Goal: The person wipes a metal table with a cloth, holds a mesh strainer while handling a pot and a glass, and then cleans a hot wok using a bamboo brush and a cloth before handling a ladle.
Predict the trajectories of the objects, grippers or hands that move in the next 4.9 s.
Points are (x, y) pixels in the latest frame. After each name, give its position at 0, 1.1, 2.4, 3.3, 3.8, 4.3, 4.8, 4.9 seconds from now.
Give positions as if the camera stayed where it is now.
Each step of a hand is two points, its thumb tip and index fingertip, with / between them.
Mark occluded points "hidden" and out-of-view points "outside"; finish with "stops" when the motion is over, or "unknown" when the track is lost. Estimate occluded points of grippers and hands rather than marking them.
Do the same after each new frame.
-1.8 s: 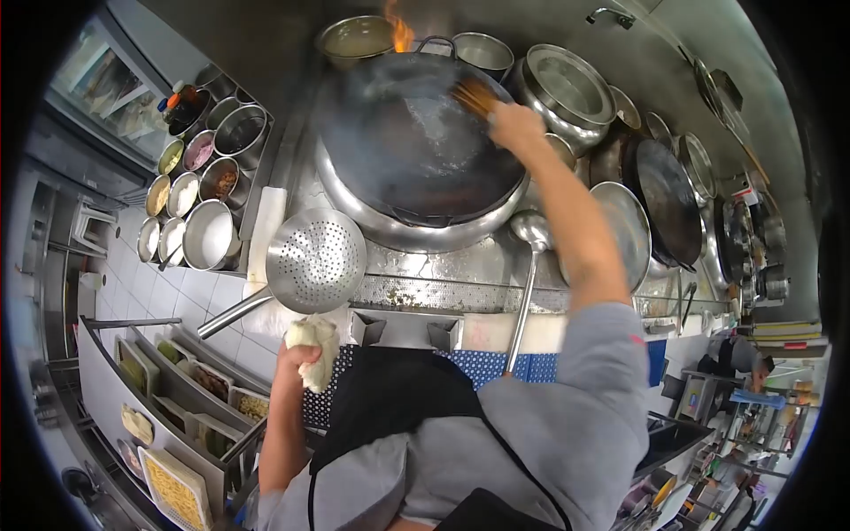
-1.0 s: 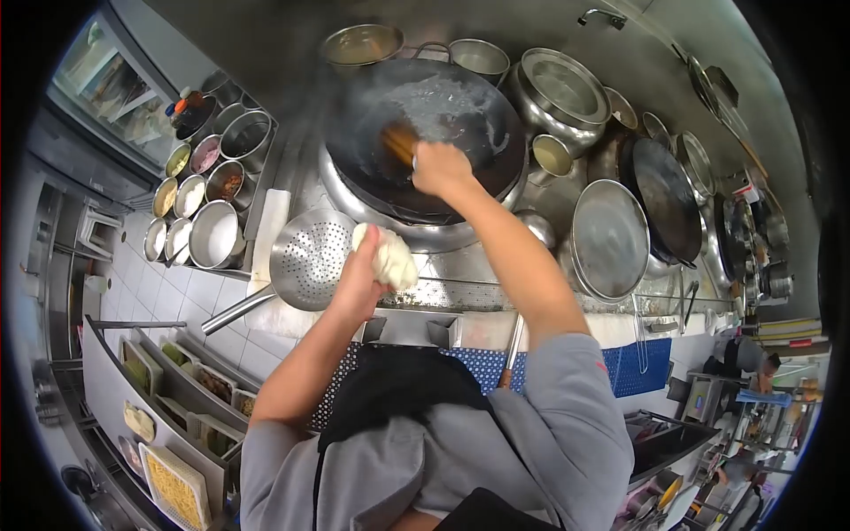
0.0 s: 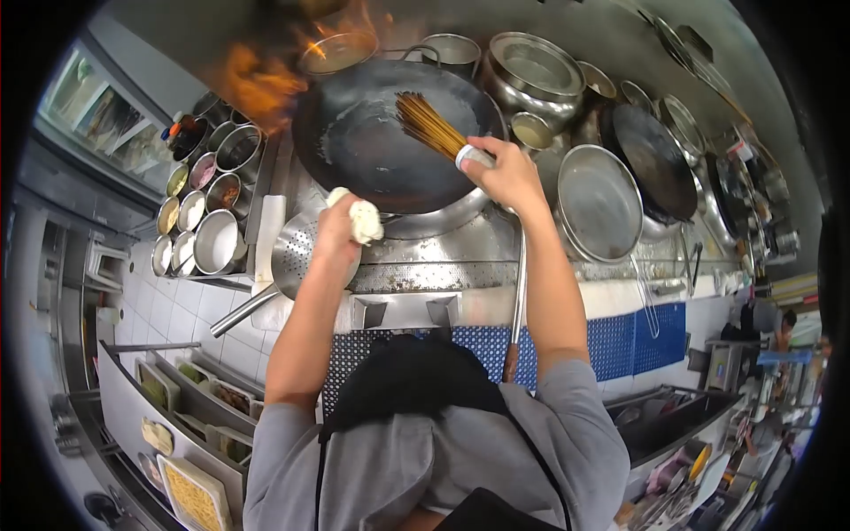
bamboo wok brush: (445, 135) (408, 175) (495, 267) stops
white cloth: (360, 218) (362, 193) (390, 211) (368, 256) (348, 285) (430, 260) (477, 203) (469, 199)
large black wok: (398, 135) (433, 109) (408, 131) stops
long steel ladle with wooden handle: (521, 285) (521, 285) (521, 270) (558, 90) (544, 114) (479, 202) (476, 256) (472, 263)
left hand: (354, 195)/(357, 195) (376, 173)/(353, 163) (381, 194)/(383, 196) (367, 241)/(369, 234) (310, 264)/(351, 257) (405, 223)/(440, 235) (480, 183)/(498, 182) (465, 171)/(494, 168)
right hand: (465, 164)/(472, 141) (423, 246)/(442, 207) (511, 334)/(524, 322) (551, 95)/(553, 102) (575, 114)/(547, 110) (497, 280)/(508, 234) (474, 361)/(499, 320) (465, 373)/(477, 334)

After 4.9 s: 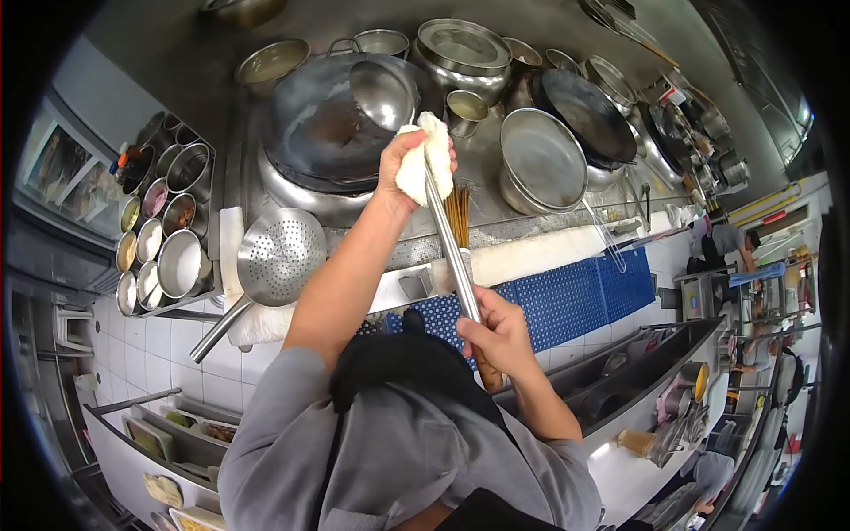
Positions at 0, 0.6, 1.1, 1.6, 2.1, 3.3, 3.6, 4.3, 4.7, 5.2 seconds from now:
bamboo wok brush: (458, 232) (458, 232) (458, 232) (458, 232) (458, 232) (397, 132) (357, 128) (314, 114) (400, 96) (377, 130)
white cloth: (426, 159) (433, 161) (423, 141) (453, 206) (411, 245) (391, 190) (382, 182) (346, 211) (250, 337) (257, 342)
long steel ladle with wooden handle: (440, 219) (459, 210) (449, 194) (434, 168) (488, 184) (488, 232) stops
left hand: (420, 133)/(445, 129) (427, 129)/(440, 132) (409, 111)/(430, 114) (458, 190)/(467, 188) (429, 231)/(422, 228) (389, 202)/(380, 178) (383, 198)/(372, 175) (363, 221)/(348, 196) (247, 325)/(232, 313) (253, 332)/(242, 320)
right hand: (459, 320)/(460, 283) (517, 312)/(526, 295) (498, 297)/(512, 281) (458, 309)/(464, 305) (484, 284)/(488, 280) (438, 156)/(433, 128) (371, 130)/(370, 120) (320, 123)/(327, 113) (420, 104)/(415, 95) (399, 134)/(389, 125)

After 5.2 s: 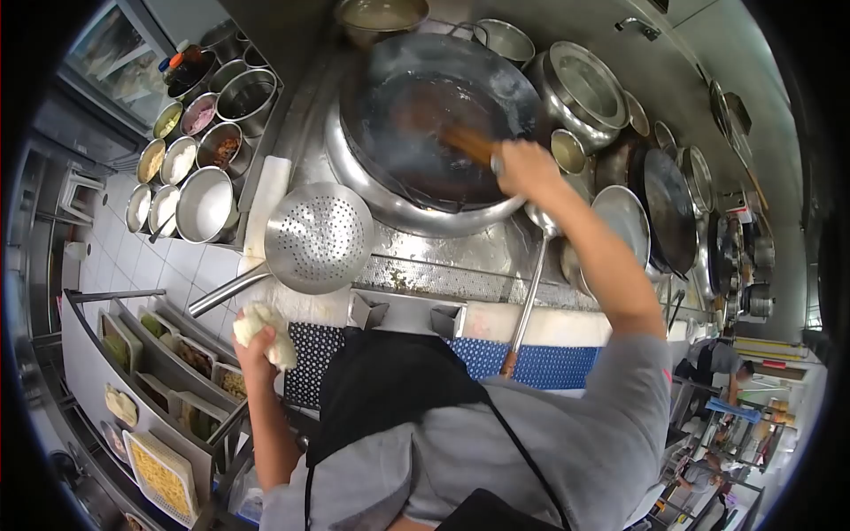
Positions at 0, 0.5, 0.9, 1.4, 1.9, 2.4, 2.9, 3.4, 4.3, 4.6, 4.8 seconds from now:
bamboo wok brush: (475, 147) (513, 151) (413, 130) (447, 79) (576, 191) (451, 207) (531, 217) (559, 263) (539, 84) (411, 135) (512, 136)
white cloth: (268, 335) (274, 342) (388, 252) (429, 205) (359, 196) (397, 213) (342, 238) (417, 205) (432, 208) (420, 213) (390, 248)
large black wok: (442, 121) (442, 121) (442, 121) (448, 121) (449, 136) (489, 124) (437, 124) (446, 122) stops
left hand: (268, 327)/(258, 301) (274, 334)/(266, 312) (377, 215)/(393, 220) (429, 184)/(428, 186) (374, 174)/(374, 179) (418, 207)/(393, 172) (348, 226)/(340, 207) (416, 191)/(404, 186) (436, 191)/(430, 192) (426, 191)/(424, 194) (405, 237)/(399, 226)
right hand: (501, 170)/(493, 153) (534, 185)/(529, 169) (438, 156)/(434, 140) (453, 103)/(458, 92) (597, 231)/(601, 206) (443, 299)/(471, 249) (526, 279)/(547, 248) (544, 322)/(570, 296) (559, 119)/(557, 94) (436, 174)/(437, 145) (536, 163)/(528, 138)

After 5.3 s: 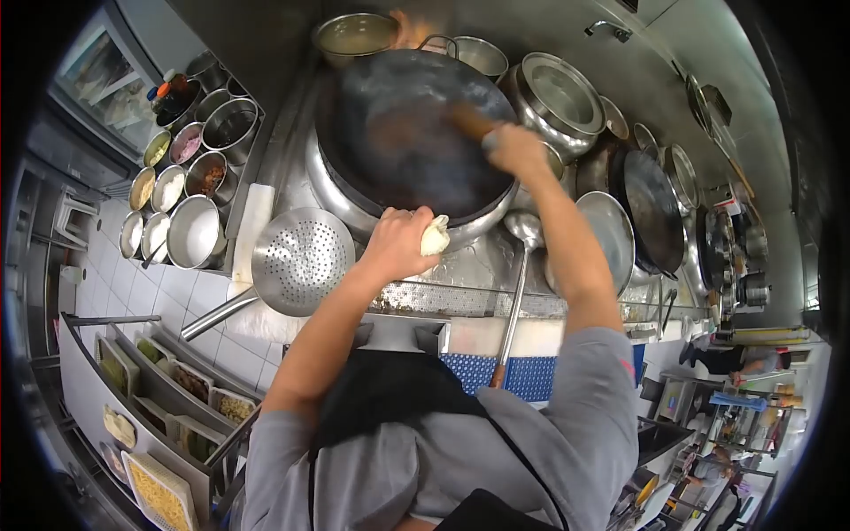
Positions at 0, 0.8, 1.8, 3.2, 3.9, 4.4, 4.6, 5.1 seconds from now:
bamboo wok brush: (478, 127) (435, 144) (486, 294) stops
white cloth: (433, 235) (430, 239) (437, 250) (430, 247) (407, 334) (395, 333) stops
long steel ladle with wooden handle: (518, 295) (518, 295) (518, 295) (518, 295) (518, 295) (518, 295) (518, 297) (547, 256)
cream work glove: hidden hidden hidden (394, 355) (389, 346) (386, 339) stops
left hand: (432, 251)/(427, 228) (435, 252)/(430, 227) (436, 266)/(432, 243) (443, 260)/(431, 228) (402, 349)/(416, 319) (388, 421)/(389, 414) (356, 397)/(358, 394) (322, 372)/(328, 368)
right hand: (492, 156)/(492, 132) (450, 178)/(454, 148) (444, 368)/(447, 362) (396, 386)/(406, 388) (402, 419)/(406, 419) (503, 410)/(518, 408) (496, 371)/(516, 360) (514, 329)/(525, 318)

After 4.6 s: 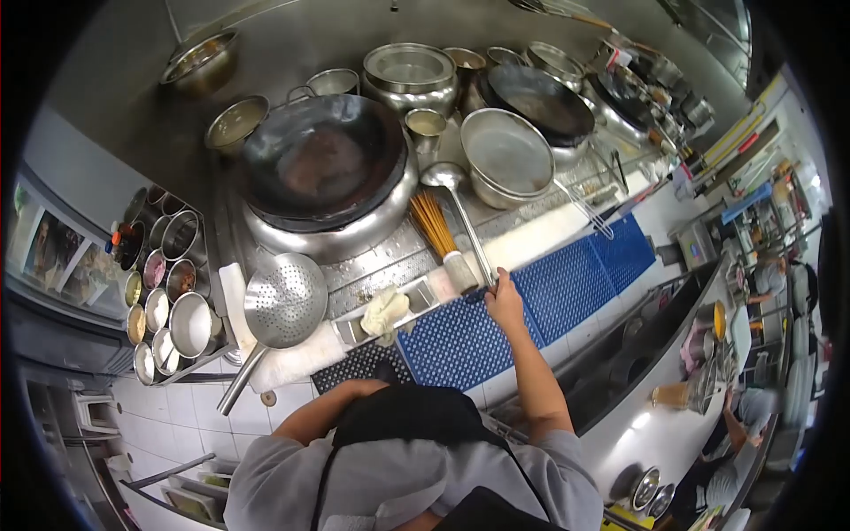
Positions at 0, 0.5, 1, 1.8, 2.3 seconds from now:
long steel ladle with wooden handle: (469, 228) (461, 179) (419, 27) (470, 229) (479, 260)
left hand: (395, 395)/(398, 395) (357, 394)/(362, 390) (361, 383)/(358, 384) (368, 375)/(367, 370) (440, 354)/(444, 331)
right hand: (488, 292)/(499, 274) (469, 242)/(473, 230) (418, 47)/(418, 46) (485, 298)/(492, 275) (500, 341)/(508, 328)

